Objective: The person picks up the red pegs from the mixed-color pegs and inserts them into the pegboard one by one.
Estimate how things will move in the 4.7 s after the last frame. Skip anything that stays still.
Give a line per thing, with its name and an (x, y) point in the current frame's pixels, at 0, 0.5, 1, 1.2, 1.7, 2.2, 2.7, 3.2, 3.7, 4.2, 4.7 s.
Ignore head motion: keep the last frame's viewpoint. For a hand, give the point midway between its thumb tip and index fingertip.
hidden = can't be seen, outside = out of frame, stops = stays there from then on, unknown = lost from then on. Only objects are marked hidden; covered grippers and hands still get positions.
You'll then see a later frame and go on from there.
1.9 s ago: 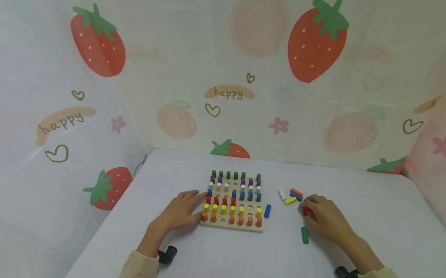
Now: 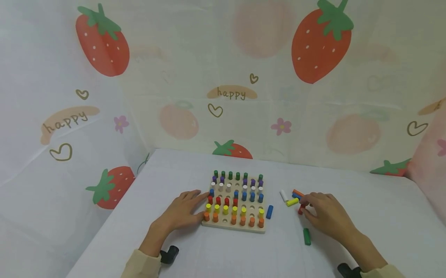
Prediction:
red peg: (302, 209) (301, 209) (288, 208) (281, 207) (266, 205) (256, 204) (247, 202) (245, 203) stops
right hand: (293, 204) (292, 204) (282, 202) (273, 201) (260, 199) (249, 198) (240, 200) (239, 200) (238, 200) (240, 200) (258, 201)

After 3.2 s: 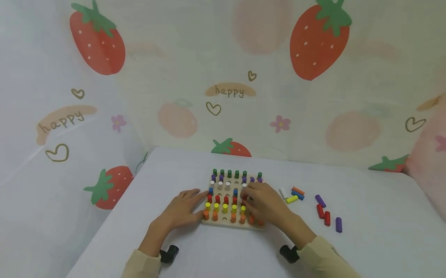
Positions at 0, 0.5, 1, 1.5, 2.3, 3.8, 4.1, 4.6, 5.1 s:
right hand: (238, 198) (237, 198) (239, 198) (257, 199) (290, 207) (317, 216) (318, 216) (318, 215) (315, 212)

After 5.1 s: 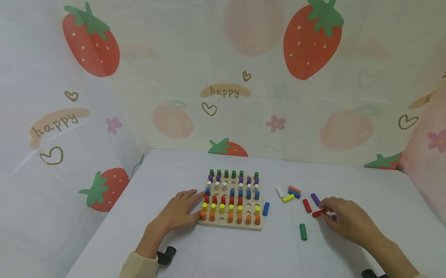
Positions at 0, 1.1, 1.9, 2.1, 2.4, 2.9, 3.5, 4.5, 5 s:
red peg: (319, 213) (304, 210) (279, 209) (274, 207) (268, 205) (259, 203) (250, 203) stops
right hand: (311, 210) (295, 205) (272, 204) (266, 203) (261, 201) (252, 200) (244, 199) (249, 199) (267, 202)

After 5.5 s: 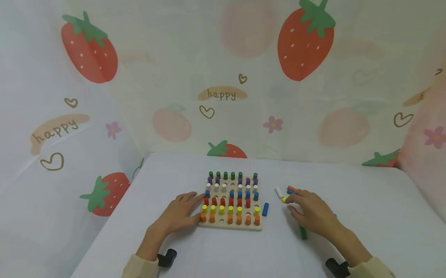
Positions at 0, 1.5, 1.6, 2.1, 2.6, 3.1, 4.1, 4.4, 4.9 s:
red peg: hidden (301, 207) (302, 208) (301, 209) (301, 207) (299, 207) (281, 204) (275, 204) (266, 202)
right hand: (281, 202) (297, 205) (297, 206) (297, 207) (295, 205) (291, 204) (274, 199) (268, 200) (259, 198)

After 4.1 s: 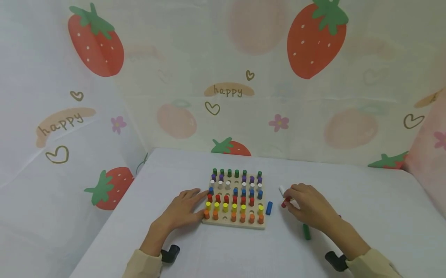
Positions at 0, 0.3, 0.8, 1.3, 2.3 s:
red peg: (285, 203) (279, 203) (270, 201) (262, 201) (260, 201)
right hand: (278, 199) (272, 199) (263, 197) (255, 198) (259, 196)

